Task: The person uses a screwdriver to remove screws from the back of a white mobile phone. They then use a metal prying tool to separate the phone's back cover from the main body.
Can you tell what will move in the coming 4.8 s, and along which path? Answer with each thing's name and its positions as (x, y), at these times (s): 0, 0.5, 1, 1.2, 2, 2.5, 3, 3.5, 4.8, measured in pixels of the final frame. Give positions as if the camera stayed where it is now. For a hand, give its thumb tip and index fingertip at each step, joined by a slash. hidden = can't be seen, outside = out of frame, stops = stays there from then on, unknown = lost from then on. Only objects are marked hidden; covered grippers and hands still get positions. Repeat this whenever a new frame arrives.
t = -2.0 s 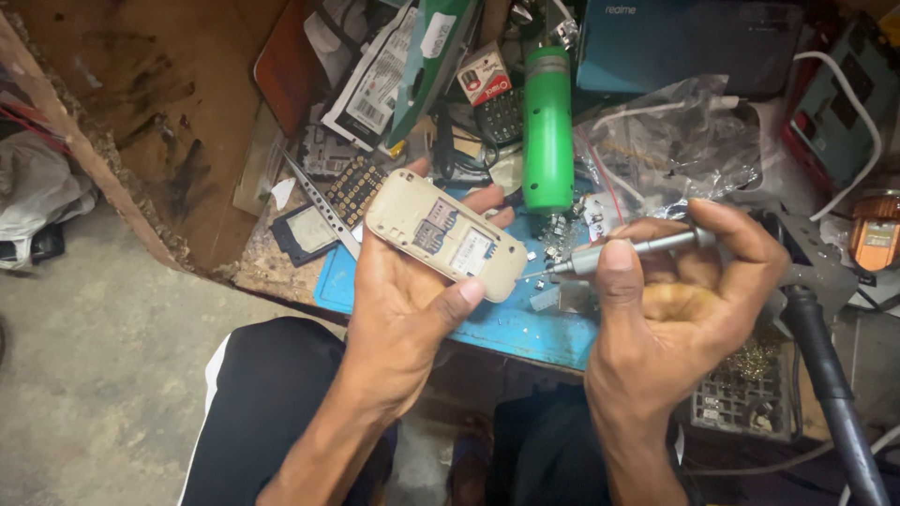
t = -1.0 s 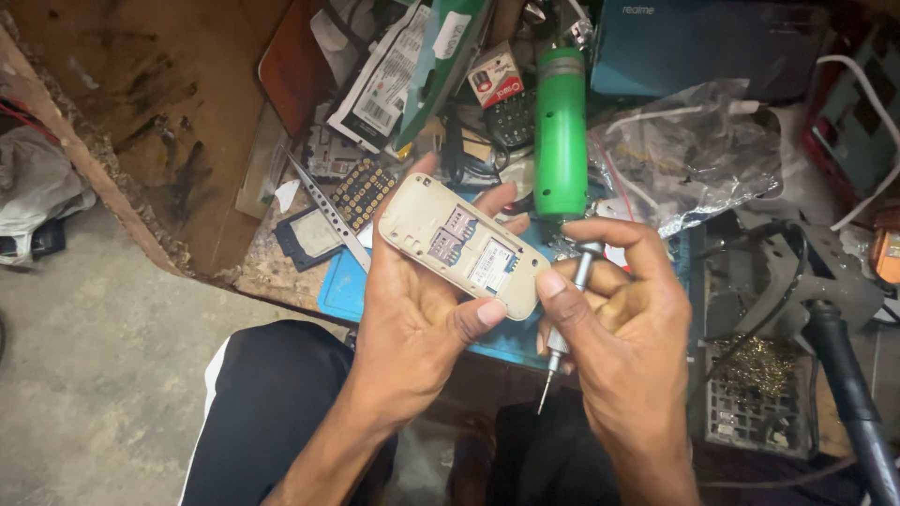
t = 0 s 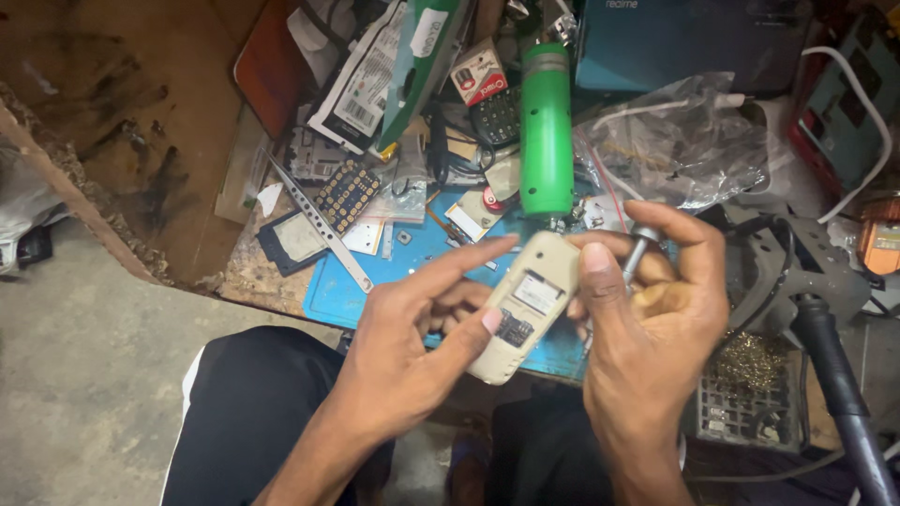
white mobile phone: (525, 306) (452, 259) (443, 265) (445, 265) (446, 266) (445, 270) stops
silver precision screwdriver: (624, 278) (615, 266) (625, 256) (612, 260) (561, 285) (550, 291) (544, 291) (535, 296) (498, 294)
left hand: (492, 320)/(507, 245) (441, 275)/(421, 244) (436, 310)/(410, 259) (448, 318)/(422, 262) (461, 340)/(460, 297) (468, 344)/(455, 302) (467, 347)/(451, 305) (466, 345)/(453, 304) (462, 346)/(433, 311)
right hand: (591, 249)/(633, 211) (620, 252)/(688, 187) (616, 243)/(695, 190) (594, 245)/(666, 197) (532, 298)/(583, 224) (509, 304)/(558, 225) (505, 305)/(558, 223) (498, 310)/(541, 227) (481, 322)/(477, 247)

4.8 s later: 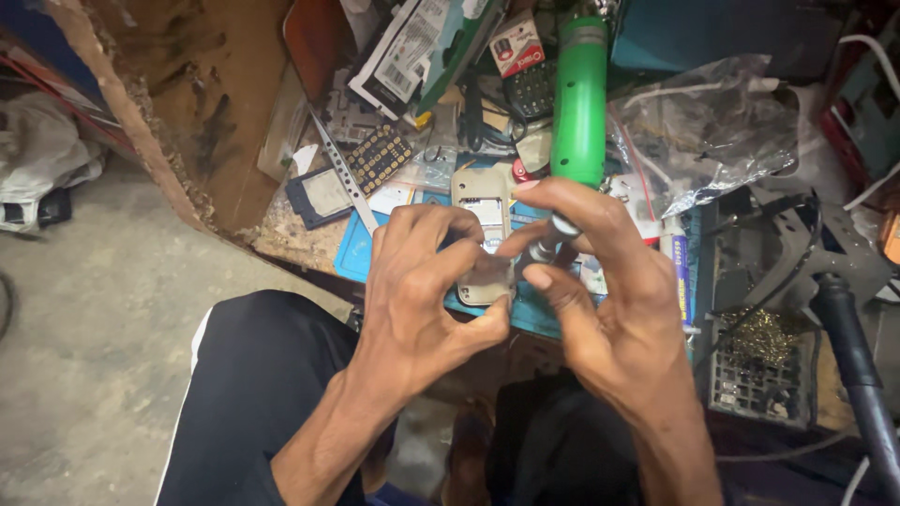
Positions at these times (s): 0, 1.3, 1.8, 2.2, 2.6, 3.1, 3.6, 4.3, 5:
silver precision screwdriver: (548, 245) (560, 254) (561, 241) (558, 239) (565, 244) (562, 249) (551, 246) (564, 246) (595, 248)
left hand: (499, 305)/(473, 268) (498, 305)/(492, 262) (503, 303)/(481, 263) (500, 305)/(482, 268) (503, 303)/(492, 264) (504, 305)/(491, 263) (500, 307)/(484, 265) (500, 307)/(477, 266) (501, 310)/(496, 265)
right hand: (527, 275)/(533, 196) (498, 283)/(531, 215) (507, 260)/(528, 201) (520, 257)/(538, 193) (548, 247)/(564, 185) (509, 268)/(546, 191) (512, 269)/(543, 210) (548, 267)/(557, 206) (560, 253)/(614, 181)

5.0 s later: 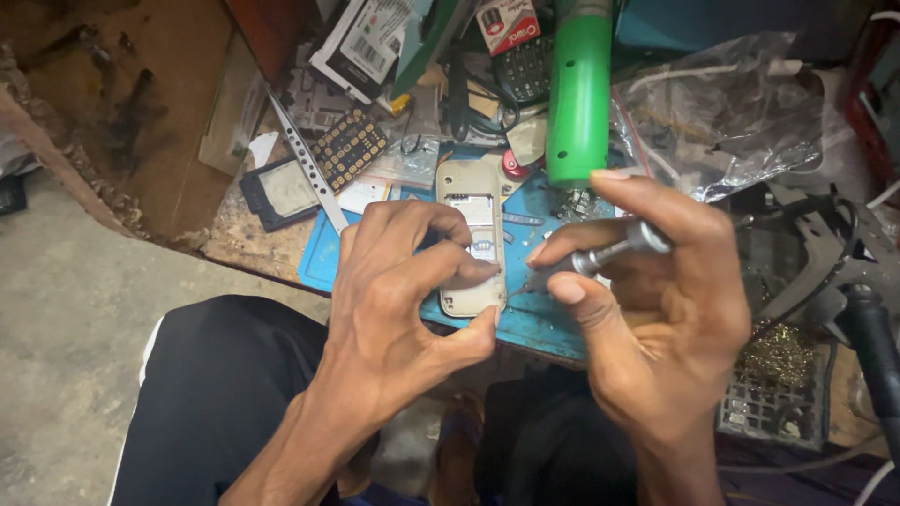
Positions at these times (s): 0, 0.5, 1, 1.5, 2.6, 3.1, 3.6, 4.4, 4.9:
silver precision screwdriver: (591, 260) (586, 260) (585, 261) (581, 260) (547, 257) (551, 255) (534, 271) (573, 242) (565, 250)
left hand: (486, 322)/(480, 272) (487, 319)/(481, 271) (489, 319)/(478, 270) (493, 321)/(478, 273) (483, 322)/(468, 281) (490, 299)/(505, 202) (487, 294)/(522, 195) (526, 287)/(544, 254) (531, 279)/(541, 250)
right hand: (551, 265)/(615, 182) (544, 270)/(600, 192) (547, 270)/(601, 186) (547, 272)/(603, 181) (508, 273)/(535, 202) (511, 274)/(537, 192) (495, 288)/(504, 210) (532, 249)/(548, 194) (515, 260)/(528, 215)

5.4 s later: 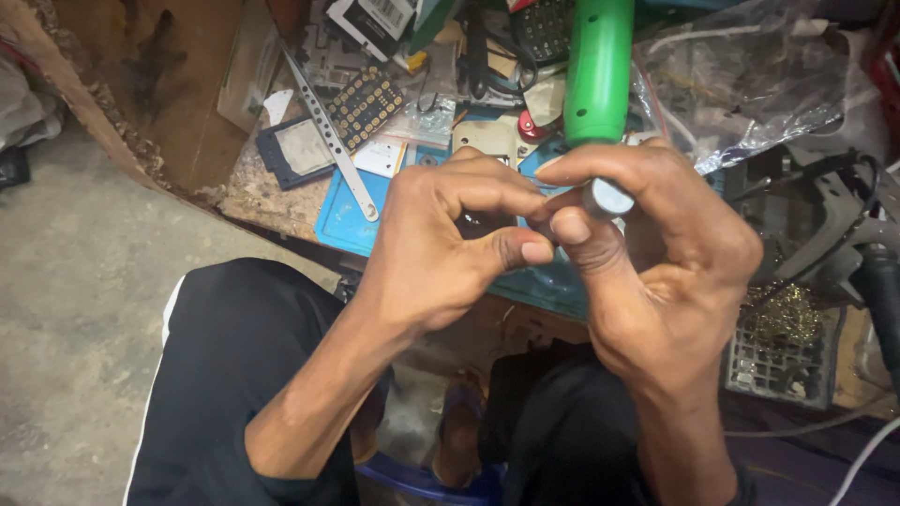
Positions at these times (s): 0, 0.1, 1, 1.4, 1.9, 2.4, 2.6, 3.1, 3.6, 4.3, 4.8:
silver precision screwdriver: (581, 211) (579, 212) (578, 214) (564, 218) (568, 221) (564, 223) (566, 224) (569, 224) stops
left hand: (552, 248)/(541, 216) (556, 253)/(542, 214) (543, 237)/(572, 196) (537, 234)/(556, 219) (571, 264)/(562, 206) (554, 250)/(553, 209) (559, 257)/(546, 209) (552, 236)/(564, 202) (567, 241)/(564, 206) (574, 265)/(555, 210) (574, 236)/(571, 213)
right hand: (554, 206)/(561, 173) (557, 206)/(564, 173) (657, 191)/(585, 183) (638, 189)/(568, 193) (642, 206)/(563, 207) (630, 215)/(554, 214) (634, 213)/(554, 210) (646, 212)/(561, 210) (647, 211)/(563, 209) (661, 218)/(573, 208) (659, 211)/(571, 203)

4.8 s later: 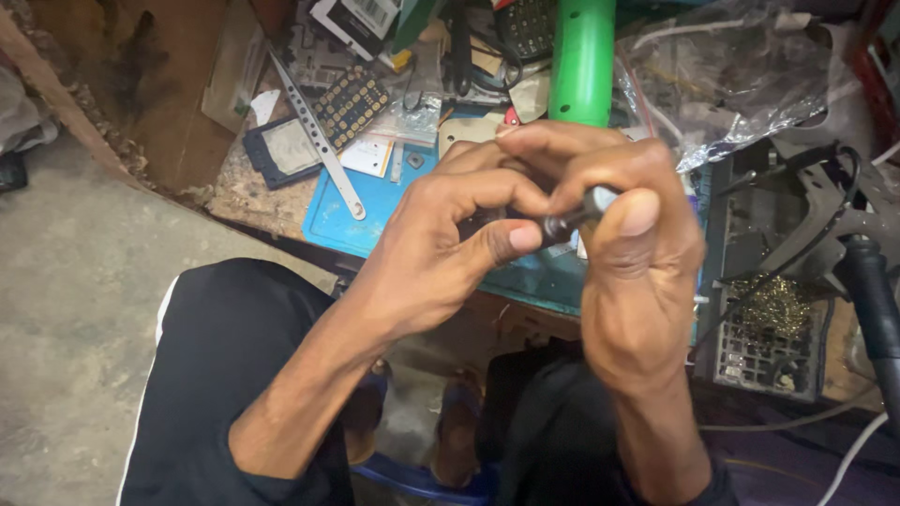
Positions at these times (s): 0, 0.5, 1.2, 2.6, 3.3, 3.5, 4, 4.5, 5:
left hand: (561, 234)/(560, 212) (566, 262)/(534, 222) (554, 253)/(542, 227) (545, 228)/(553, 215) (539, 241)/(544, 215) (547, 247)/(542, 219) (553, 263)/(538, 215) (559, 230)/(557, 221) (556, 244)/(551, 226)

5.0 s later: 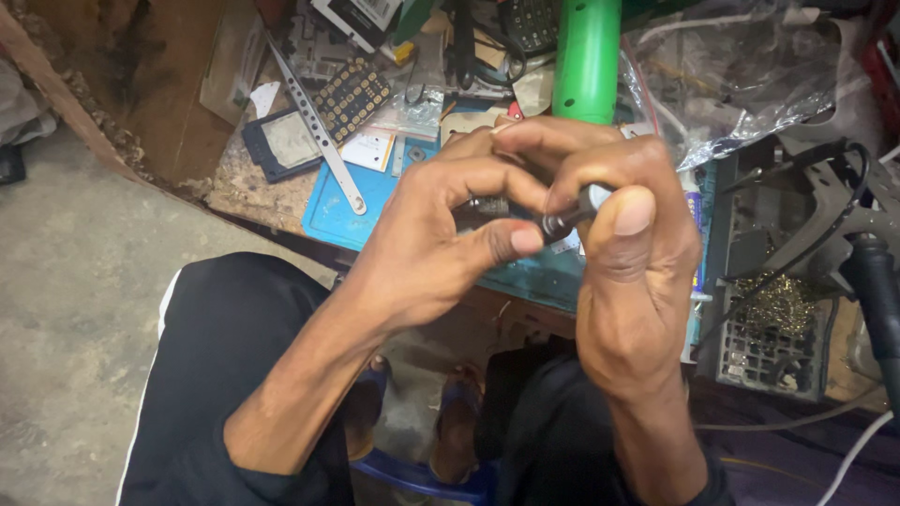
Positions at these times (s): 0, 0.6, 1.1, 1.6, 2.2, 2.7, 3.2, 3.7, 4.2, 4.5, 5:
silver precision screwdriver: (560, 222) (559, 220) (559, 219) (560, 223) (560, 218) (560, 218) (561, 218) (567, 222) (573, 199) (555, 202) (561, 196)
left hand: (559, 239)/(553, 221) (540, 216)/(551, 213) (562, 240)/(551, 219) (547, 242)/(544, 194) (545, 256)/(544, 199) (537, 254)/(537, 194) (536, 236)/(547, 208) (500, 216)/(500, 145) (493, 233)/(487, 202) (491, 235)/(488, 208) (488, 233)/(489, 212)
right hand: (639, 208)/(556, 204) (632, 201)/(555, 201) (629, 205)/(554, 200) (636, 204)/(553, 191) (630, 205)/(556, 202) (630, 202)/(549, 203) (630, 202)/(549, 203) (606, 244)/(555, 191) (508, 220)/(561, 162) (499, 226)/(532, 190) (525, 228)/(528, 193)

